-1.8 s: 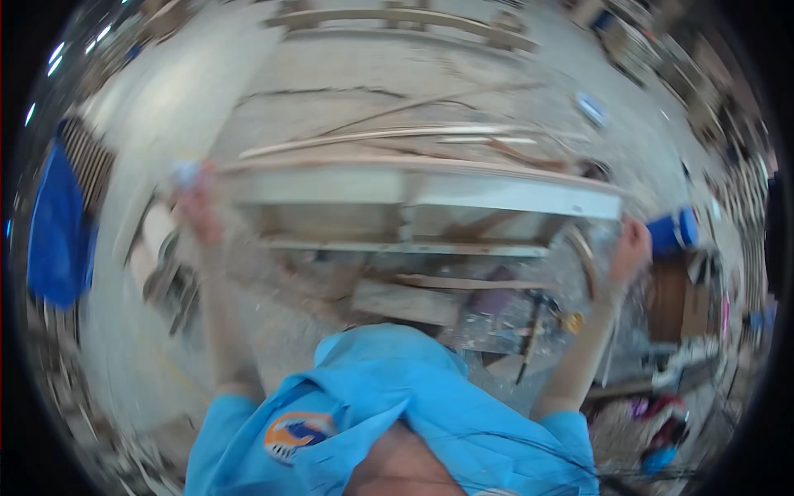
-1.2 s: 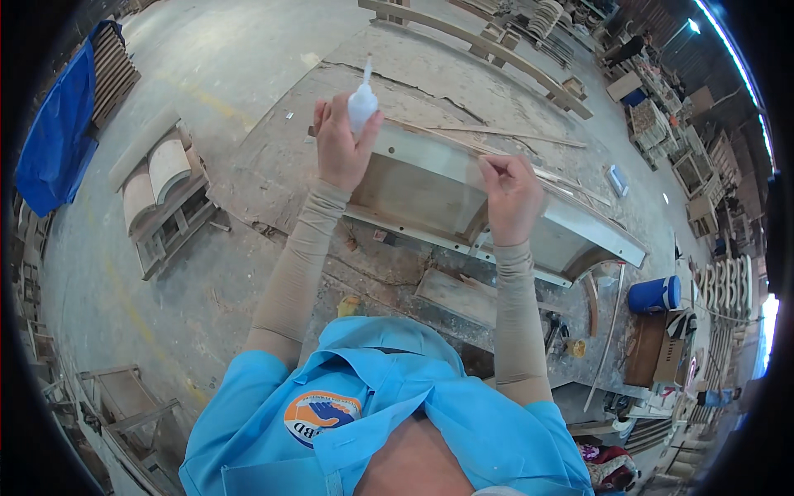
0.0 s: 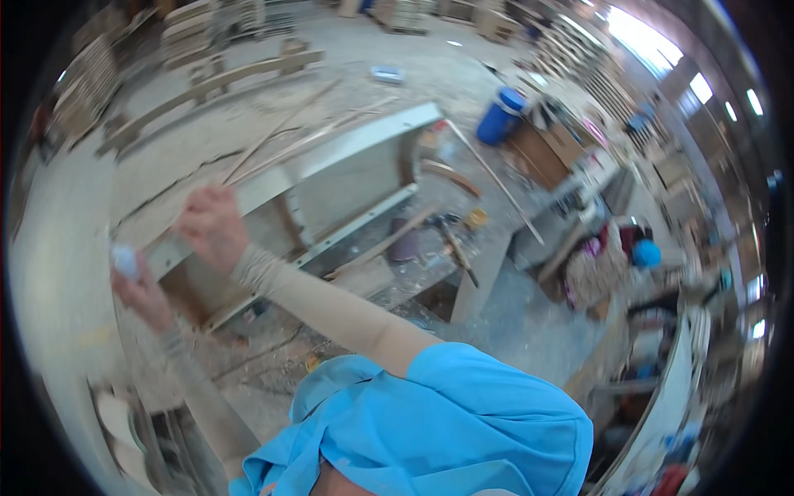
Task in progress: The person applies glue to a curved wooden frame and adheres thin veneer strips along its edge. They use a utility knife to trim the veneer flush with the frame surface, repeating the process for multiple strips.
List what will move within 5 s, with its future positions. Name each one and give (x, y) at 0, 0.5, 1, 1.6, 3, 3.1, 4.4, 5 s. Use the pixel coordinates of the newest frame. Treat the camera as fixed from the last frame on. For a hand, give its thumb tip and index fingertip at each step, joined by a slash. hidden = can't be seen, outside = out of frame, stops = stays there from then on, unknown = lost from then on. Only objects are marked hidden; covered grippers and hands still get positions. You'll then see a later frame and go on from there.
small white glue bottle: (124, 260) (124, 256) (139, 244) (141, 237) (141, 234) (141, 233) (138, 238) (164, 279)
long thin veneer strip: (275, 160) (276, 155) (258, 164) (253, 164) (262, 159) (263, 158) (274, 151) (274, 154)
left hand: (139, 255)/(123, 257) (135, 249)/(120, 249) (154, 240)/(138, 244) (155, 233)/(135, 232) (156, 231)/(137, 232) (156, 230)/(136, 230) (153, 234)/(135, 236) (162, 280)/(153, 274)
right hand: (184, 236)/(187, 234) (202, 210)/(204, 210) (217, 198)/(217, 196) (225, 210)/(214, 186) (222, 222)/(218, 178) (226, 215)/(227, 170) (297, 137)/(300, 124) (298, 139)/(298, 139)

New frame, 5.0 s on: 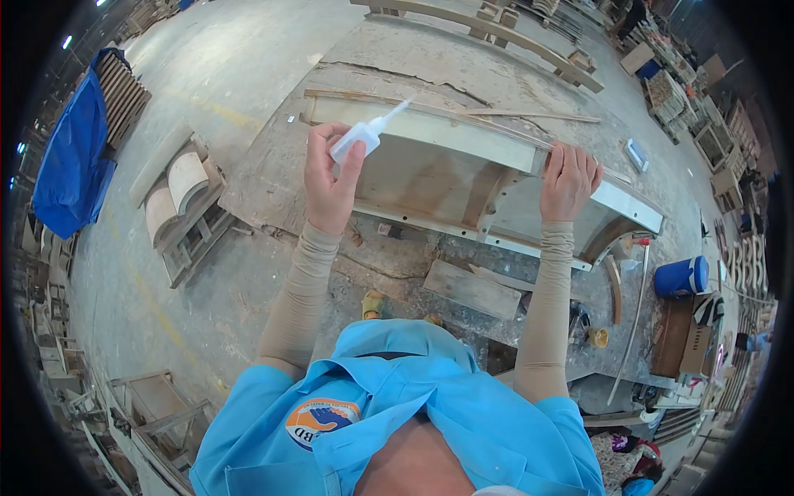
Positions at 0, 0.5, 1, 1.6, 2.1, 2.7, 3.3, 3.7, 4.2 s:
small white glue bottle: (357, 140) (395, 122) (378, 121) (387, 123) (374, 129) (367, 132) (375, 127) (355, 128) (398, 126)
left hand: (356, 139)/(350, 127) (403, 118)/(391, 107) (388, 116)/(374, 107) (395, 118)/(382, 109) (384, 124)/(370, 116) (379, 126)/(365, 118) (380, 123)/(361, 115) (363, 121)/(346, 115) (405, 122)/(391, 112)

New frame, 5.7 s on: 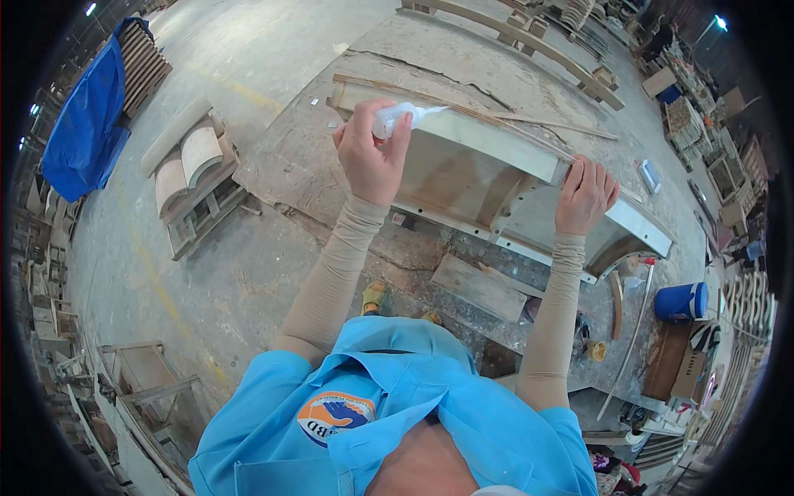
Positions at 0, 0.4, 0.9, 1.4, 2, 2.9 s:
small white glue bottle: (397, 119) (404, 115) (374, 116) (324, 117) (381, 120) (515, 154)
left hand: (405, 116)/(389, 104) (417, 113)/(400, 102) (383, 111)/(367, 104) (326, 111)/(318, 109) (380, 115)/(374, 109) (529, 157)/(512, 142)

